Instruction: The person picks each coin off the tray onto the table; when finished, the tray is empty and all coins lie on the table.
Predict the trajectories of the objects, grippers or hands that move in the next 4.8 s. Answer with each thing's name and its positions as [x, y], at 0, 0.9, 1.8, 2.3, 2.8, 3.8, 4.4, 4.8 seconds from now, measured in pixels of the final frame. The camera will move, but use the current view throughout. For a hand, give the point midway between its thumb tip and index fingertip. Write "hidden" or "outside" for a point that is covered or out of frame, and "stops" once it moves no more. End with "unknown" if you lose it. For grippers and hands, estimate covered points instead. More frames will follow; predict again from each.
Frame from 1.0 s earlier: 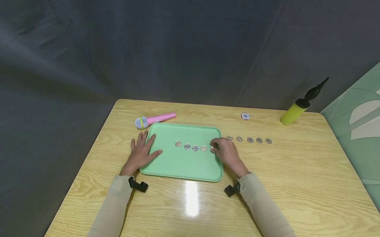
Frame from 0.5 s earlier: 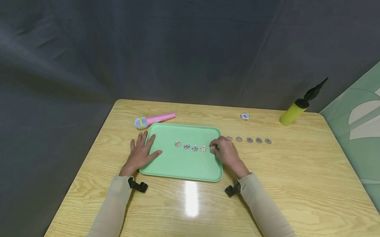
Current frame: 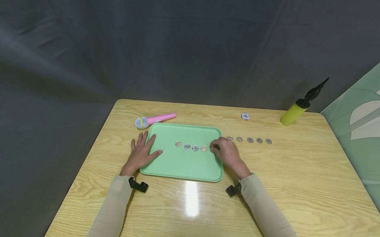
silver coin: [213, 149] [213, 149] [221, 149] [229, 148] stops
right hand: [215, 148] [217, 146] [226, 146] [235, 147] [237, 147] [237, 146] [237, 145] [235, 142]

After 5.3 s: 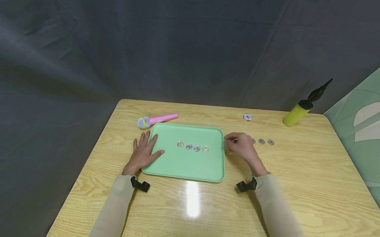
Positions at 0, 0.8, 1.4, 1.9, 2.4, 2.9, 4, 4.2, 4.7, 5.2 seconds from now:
right hand: [229, 141] [211, 145] [208, 147] [206, 148] [206, 149] stops

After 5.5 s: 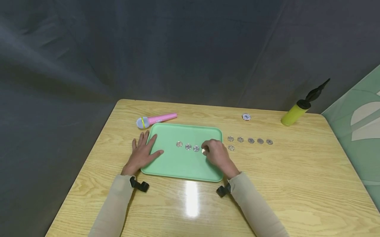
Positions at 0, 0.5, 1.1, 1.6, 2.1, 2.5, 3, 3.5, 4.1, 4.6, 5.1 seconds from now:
silver coin: [204, 151] [206, 150] [206, 151] [209, 150] [215, 148] [224, 146] [232, 147] [238, 147] [243, 149] stops
right hand: [207, 150] [207, 151] [210, 149] [214, 147] [221, 146] [229, 145] [238, 145] [245, 146] [250, 147] stops

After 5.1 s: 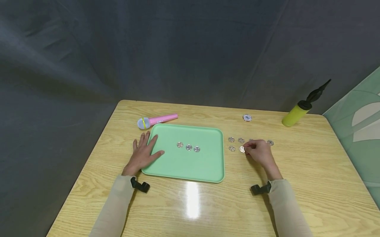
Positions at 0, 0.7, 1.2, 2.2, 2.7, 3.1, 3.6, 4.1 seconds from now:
right hand: [249, 148] [248, 144] [242, 141] [219, 142] [211, 143] [205, 144] [201, 147] [199, 148]

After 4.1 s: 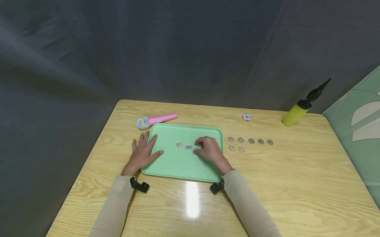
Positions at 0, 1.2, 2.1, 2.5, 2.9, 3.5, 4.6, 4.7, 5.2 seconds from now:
silver coin: [196, 148] [196, 150] [197, 149] [197, 149] [198, 149] [202, 148] [221, 147] [223, 147] [233, 147]
right hand: [198, 148] [198, 150] [199, 150] [200, 148] [202, 146] [207, 146] [227, 144] [229, 143] [240, 145]

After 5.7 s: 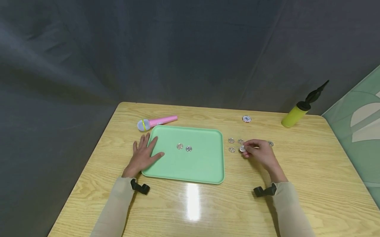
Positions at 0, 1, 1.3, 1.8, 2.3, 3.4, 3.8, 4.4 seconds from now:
silver coin: [242, 149] [254, 151] [255, 151] [254, 151] [254, 151] [253, 152] [253, 152] hidden
right hand: [249, 146] [261, 149] [262, 149] [261, 150] [261, 150] [261, 149] [258, 145] unknown

